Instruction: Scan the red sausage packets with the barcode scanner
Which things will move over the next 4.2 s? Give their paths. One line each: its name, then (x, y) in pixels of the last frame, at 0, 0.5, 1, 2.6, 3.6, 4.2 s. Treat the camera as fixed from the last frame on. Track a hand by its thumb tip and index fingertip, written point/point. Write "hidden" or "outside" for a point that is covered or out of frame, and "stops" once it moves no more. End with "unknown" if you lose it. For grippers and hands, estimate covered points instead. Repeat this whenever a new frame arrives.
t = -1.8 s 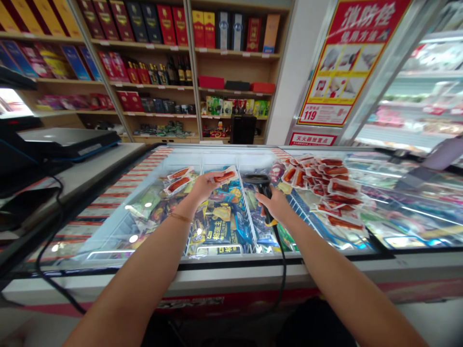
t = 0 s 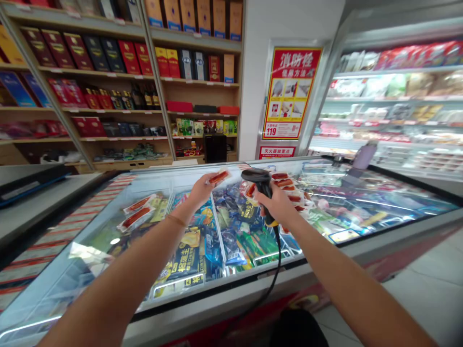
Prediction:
black handheld barcode scanner: (260, 185) (306, 169) (269, 178) hidden (198, 217) (232, 199)
red sausage packet: (218, 177) (263, 170) hidden hidden hidden hidden
red sausage packet: (135, 219) (135, 219) (135, 219) (181, 200) hidden (194, 197)
left hand: (219, 185)/(219, 175) (266, 172)/(268, 168) (232, 181)/(234, 173) (176, 210)/(181, 201) unknown
right hand: (254, 193)/(258, 192) (296, 172)/(300, 173) (260, 182)/(265, 184) unknown

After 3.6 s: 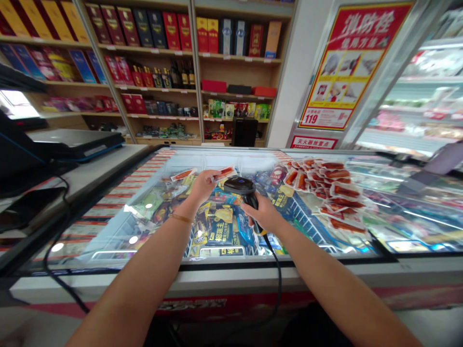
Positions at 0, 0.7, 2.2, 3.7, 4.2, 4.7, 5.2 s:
black handheld barcode scanner: (244, 192) (282, 179) (289, 171) (251, 191) (249, 192) (251, 191) (287, 171)
red sausage packet: (182, 175) (182, 175) (182, 175) (226, 176) (227, 177) (227, 178) (241, 169)
right hand: (241, 205)/(245, 204) (276, 188)/(280, 188) (280, 176)/(283, 177) (248, 203)/(251, 202) (246, 205)/(249, 205) (248, 204)/(250, 203) (280, 180)/(281, 179)

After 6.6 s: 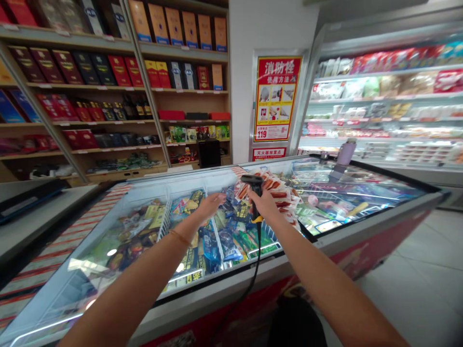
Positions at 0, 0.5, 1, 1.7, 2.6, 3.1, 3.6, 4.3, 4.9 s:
black handheld barcode scanner: (255, 188) (197, 208) (184, 209) (153, 202) (153, 205) (149, 208) (166, 214) (163, 215) (161, 214)
red sausage packet: hidden (218, 221) (218, 221) (209, 211) (203, 201) (189, 198) (191, 196) (187, 196) (190, 194)
left hand: (226, 195)/(227, 196) (203, 218)/(205, 213) (188, 214)/(190, 218) (156, 210)/(155, 215) (156, 217)/(154, 220) (155, 217)/(153, 221) (171, 231)/(168, 225) (167, 230)/(165, 227) (167, 226)/(163, 227)

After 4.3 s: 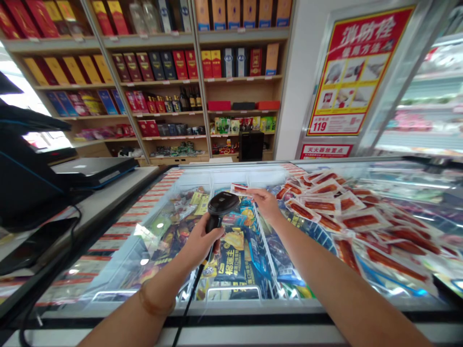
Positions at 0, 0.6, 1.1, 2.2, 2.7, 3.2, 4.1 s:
black handheld barcode scanner: (219, 209) (218, 207) (219, 208) (139, 187) (151, 188) (203, 195) (214, 202)
red sausage packet: (244, 191) (247, 188) (244, 189) (196, 187) (184, 187) stops
left hand: (225, 229)/(220, 222) (225, 224)/(218, 223) (226, 225)/(218, 221) (150, 190)/(145, 197) (161, 191)/(155, 198) (209, 200)/(203, 204) (220, 212)/(213, 212)
right hand: (252, 194)/(246, 193) (255, 192)/(250, 184) (254, 193)/(249, 188) (201, 186)/(200, 186) (196, 186)/(196, 181) (263, 198)/(269, 192) (249, 210)/(245, 201)

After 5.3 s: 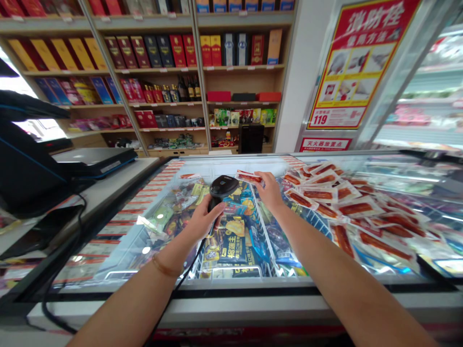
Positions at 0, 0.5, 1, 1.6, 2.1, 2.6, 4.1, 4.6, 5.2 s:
black handheld barcode scanner: (221, 191) (172, 173) (142, 178) (216, 183) (222, 191) (231, 192) (233, 195) (159, 175) (129, 185)
red sausage packet: (250, 177) (215, 179) (187, 180) stops
red sausage packet: hidden hidden hidden hidden (256, 196) (259, 181) (258, 181) (202, 190) (180, 186)
left hand: (226, 204)/(219, 206) (183, 175)/(177, 183) (150, 180)/(148, 188) (225, 185)/(218, 192) (229, 196)/(221, 201) (235, 205)/(230, 202) (237, 208)/(231, 207) (169, 179)/(164, 186) (135, 188)/(136, 195)
right hand: (256, 181)/(253, 174) (222, 183)/(218, 177) (196, 181)/(196, 176) (280, 194)/(276, 189) (260, 193)/(261, 185) (261, 187)/(261, 177) (263, 186)/(262, 176) (210, 194)/(206, 187) (198, 184)/(201, 178)

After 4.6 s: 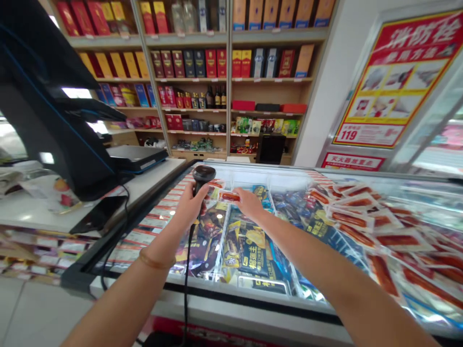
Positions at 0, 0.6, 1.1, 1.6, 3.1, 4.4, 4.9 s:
black handheld barcode scanner: (202, 179) (177, 185) (254, 187) (255, 197) (260, 202) (219, 186) (251, 199)
red sausage packet: (230, 197) (208, 190) stops
red sausage packet: (318, 197) (318, 197) (318, 197) (328, 206) (281, 192) hidden (222, 186)
left hand: (211, 185)/(203, 189) (184, 189)/(180, 195) (264, 192)/(253, 197) (263, 206)/(253, 207) (266, 211)/(255, 213) (228, 184)/(222, 193) (259, 204)/(248, 209)
right hand: (236, 201)/(233, 193) (225, 190)/(227, 184) (329, 213)/(326, 203) (332, 213)/(333, 201) (284, 198)/(283, 190) (260, 190)/(260, 183) (296, 199)/(295, 196)

